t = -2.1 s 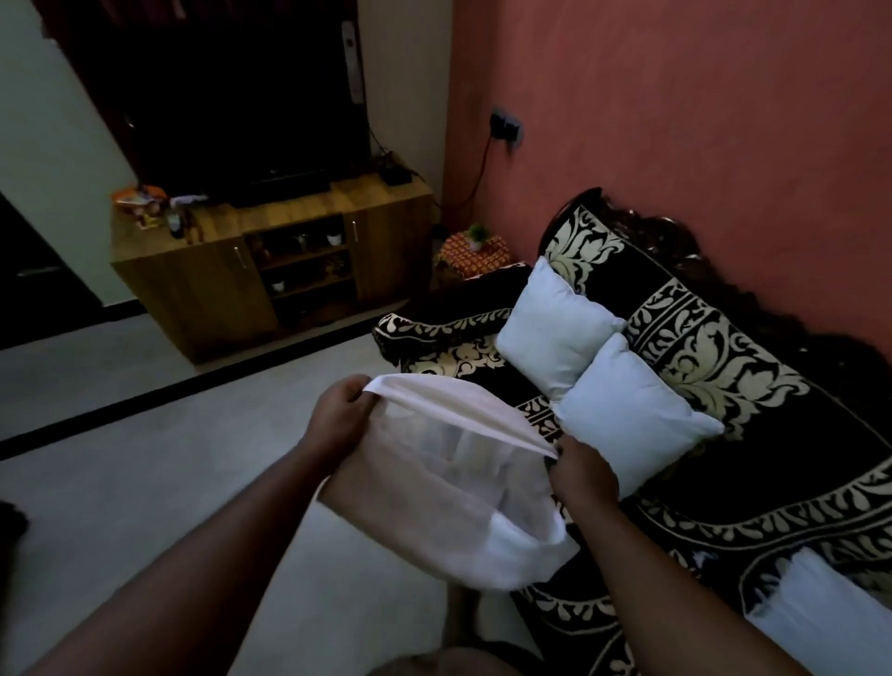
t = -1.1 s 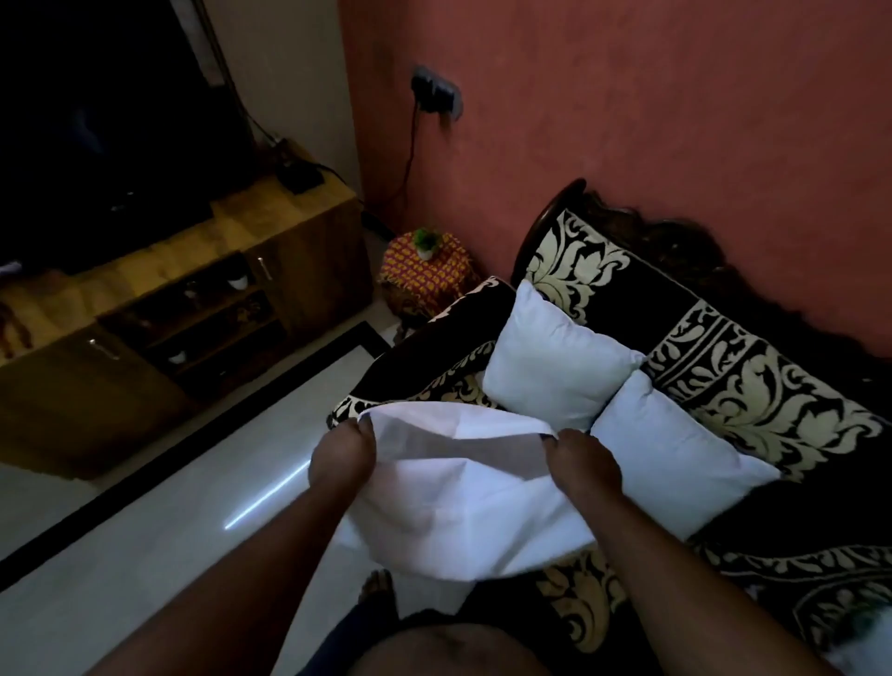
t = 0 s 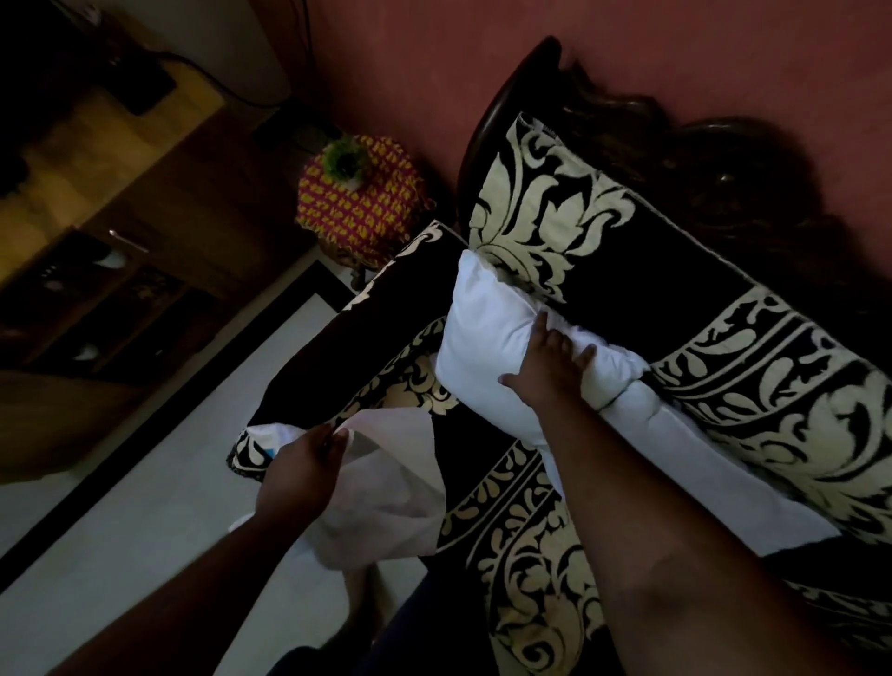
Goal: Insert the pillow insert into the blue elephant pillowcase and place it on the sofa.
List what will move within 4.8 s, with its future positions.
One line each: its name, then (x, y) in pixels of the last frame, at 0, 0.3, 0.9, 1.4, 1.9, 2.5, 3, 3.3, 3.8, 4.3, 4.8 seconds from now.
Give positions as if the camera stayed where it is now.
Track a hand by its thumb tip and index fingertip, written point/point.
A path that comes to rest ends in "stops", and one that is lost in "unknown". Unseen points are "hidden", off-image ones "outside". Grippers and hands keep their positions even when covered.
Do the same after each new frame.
blue elephant and purple bird pillowcase: (383, 488) (372, 500) (328, 557) (216, 612) (184, 642) outside outside outside outside outside outside
white pillow insert: (513, 351) (506, 383) (495, 421) (474, 521) (438, 648) outside outside outside outside outside (540, 666)
left hand: (343, 431)/(340, 443) (335, 450)/(333, 461) (286, 455)/(289, 483) (169, 496)/(203, 501) (68, 528)/(120, 516) (122, 624)/(173, 579) outside outside outside outside outside
right hand: (494, 383)/(549, 315) (492, 403)/(516, 367) (474, 448)/(498, 427) (432, 622)/(471, 588) outside outside outside outside outside outside outside

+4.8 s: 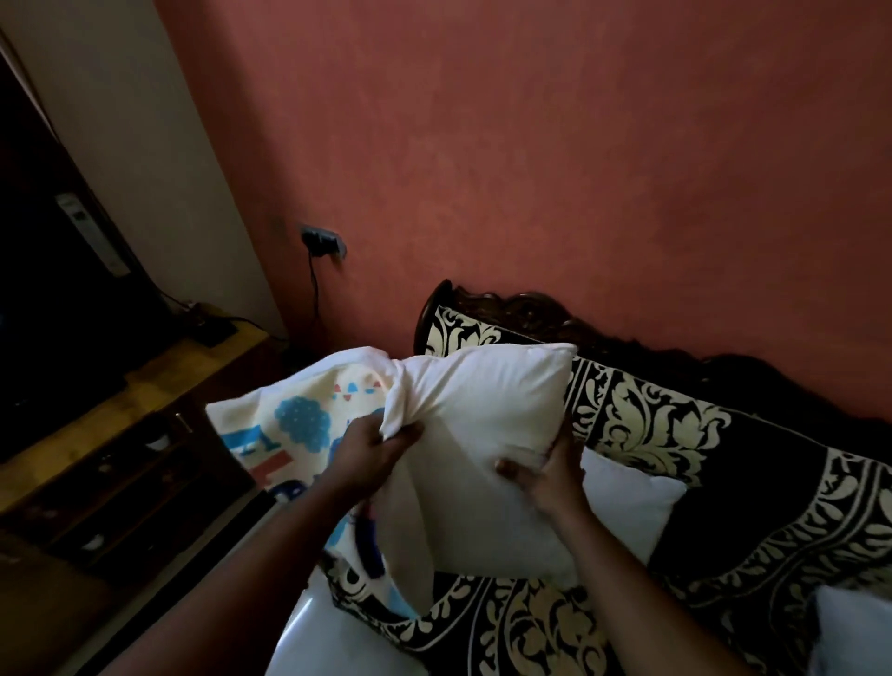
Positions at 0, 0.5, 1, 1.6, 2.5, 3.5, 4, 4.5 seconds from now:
blue elephant and purple bird pillowcase: (318, 425) (359, 515) (339, 381) (415, 387) (435, 446) (454, 441) (442, 451) (426, 590)
white pillow insert: (488, 460) (451, 480) (456, 474) (505, 413) (495, 425) (500, 497) (502, 530) (427, 537)
left hand: (420, 427)/(410, 440) (347, 408)/(343, 405) (393, 414)/(359, 388) (427, 511)/(410, 503) (443, 451)/(429, 487) (484, 545)/(440, 520) (468, 501)/(457, 519) (377, 529)/(379, 529)
right hand: (494, 459)/(564, 409) (452, 483)/(489, 426) (448, 441)/(489, 402) (503, 388)/(554, 381) (478, 414)/(525, 383) unknown

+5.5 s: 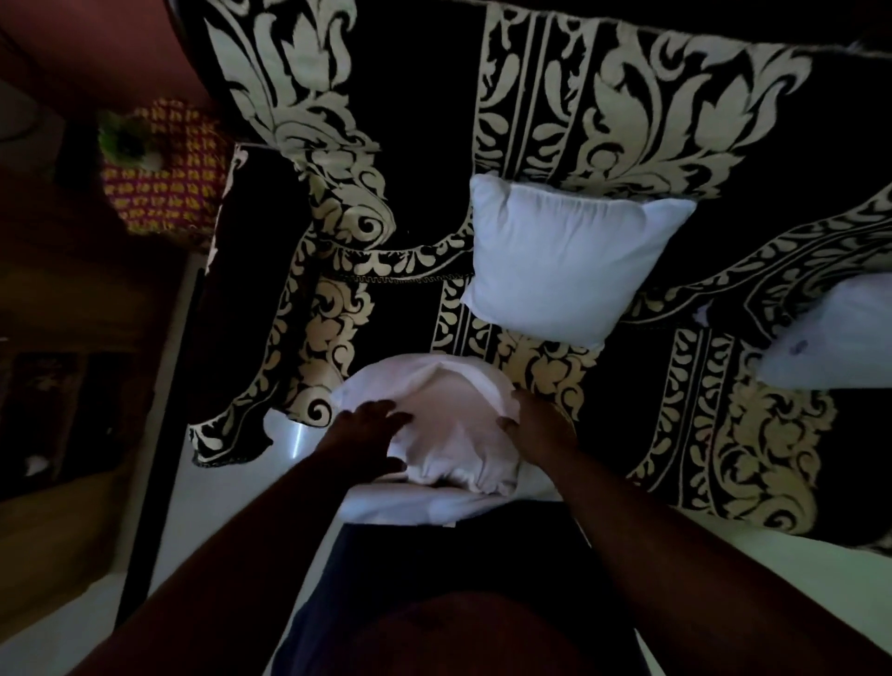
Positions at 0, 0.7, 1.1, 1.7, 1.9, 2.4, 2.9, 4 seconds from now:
blue elephant and purple bird pillowcase: (425, 446) (382, 431) (384, 431) (371, 436) (380, 442) (409, 461) (403, 421) (354, 298)
white pillow insert: (449, 439) (438, 447) (378, 436) (371, 423) (394, 442) (410, 429) hidden hidden
left hand: (407, 468)/(411, 410) (459, 488)/(469, 436) (462, 443)/(463, 414) (454, 460)/(464, 415) (439, 479)/(451, 420) (332, 468)/(325, 420) (322, 388)/(303, 388) (140, 239)/(136, 236)
right hand: (496, 417)/(513, 395) (513, 413)/(512, 417) (481, 402)/(496, 406) (471, 412)/(469, 397) (497, 416)/(497, 409) (494, 435)/(486, 417) (478, 407)/(507, 401) (557, 251)/(578, 263)

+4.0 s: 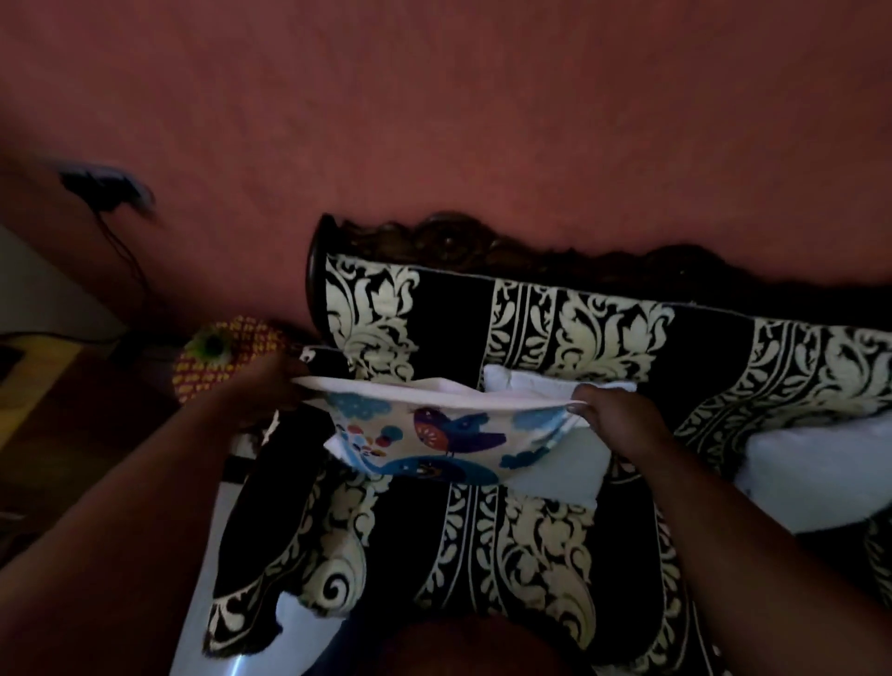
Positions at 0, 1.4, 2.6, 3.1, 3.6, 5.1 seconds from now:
blue elephant and purple bird pillowcase: (443, 435) (404, 409) (406, 376) (420, 378) (397, 388) (403, 376)
left hand: (304, 398)/(304, 396) (293, 366)/(293, 367) (334, 436)/(331, 438) (360, 447)/(365, 454) (359, 461)/(365, 469) (337, 333)/(328, 330)
right hand: (569, 402)/(580, 410) (518, 378)/(522, 381) (399, 418)/(407, 410) (366, 373)/(367, 368) (349, 352)/(357, 325) (485, 339)/(493, 358)

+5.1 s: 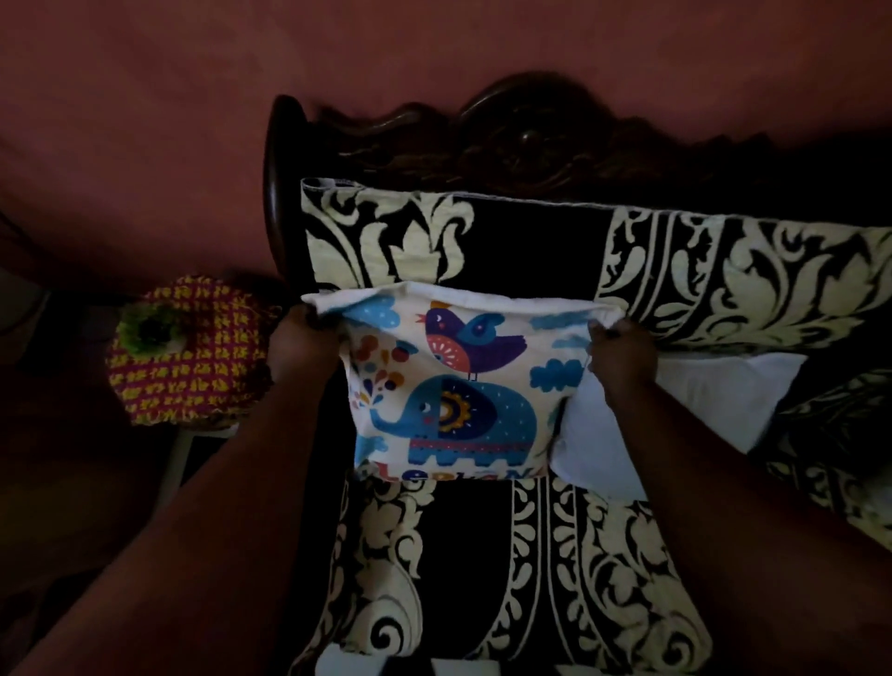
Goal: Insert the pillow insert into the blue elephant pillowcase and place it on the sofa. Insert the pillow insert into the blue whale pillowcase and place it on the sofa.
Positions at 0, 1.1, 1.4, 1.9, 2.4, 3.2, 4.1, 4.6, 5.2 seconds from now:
left hand: (339, 321)/(323, 313) (325, 284)/(326, 278) (364, 324)/(341, 300) (482, 462)/(437, 404) unknown
right hand: (584, 311)/(591, 336) (611, 291)/(635, 286) (576, 340)/(593, 335) (686, 486)/(700, 448) unknown

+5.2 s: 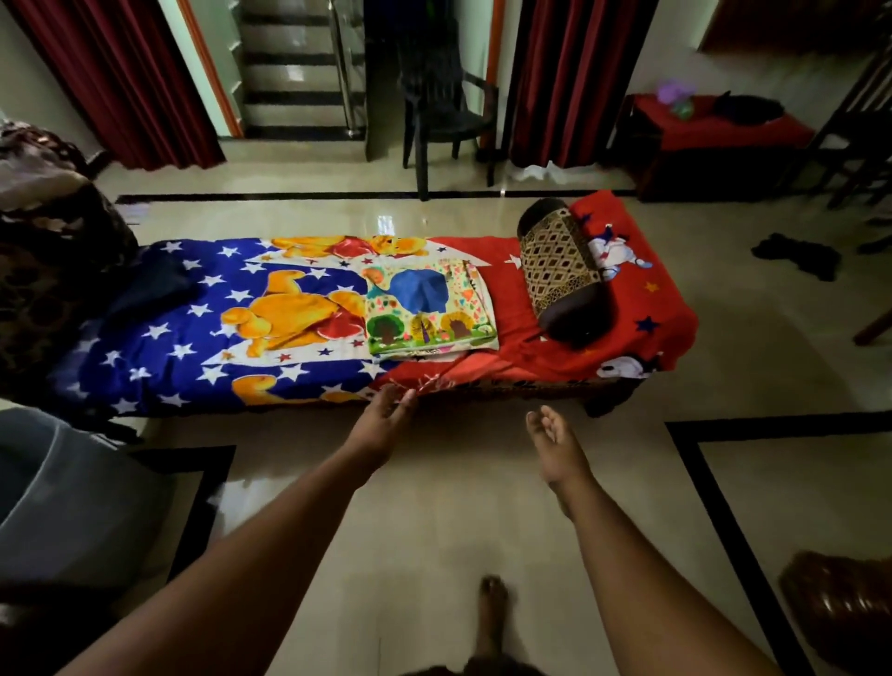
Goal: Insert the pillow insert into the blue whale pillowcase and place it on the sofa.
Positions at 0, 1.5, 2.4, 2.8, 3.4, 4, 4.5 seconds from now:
yellow pillowcase with blue elephant and trees: (425, 307) (425, 307) (409, 265) (382, 316) (343, 617) outside outside
left hand: (415, 390)/(404, 382) (455, 268)/(437, 284) (406, 248)/(403, 256) (345, 261)/(353, 253) outside outside unknown
right hand: (527, 412)/(540, 406) (470, 303)/(478, 307) (435, 264)/(429, 249) (402, 291)/(382, 297) (296, 497)/(321, 492) outside outside

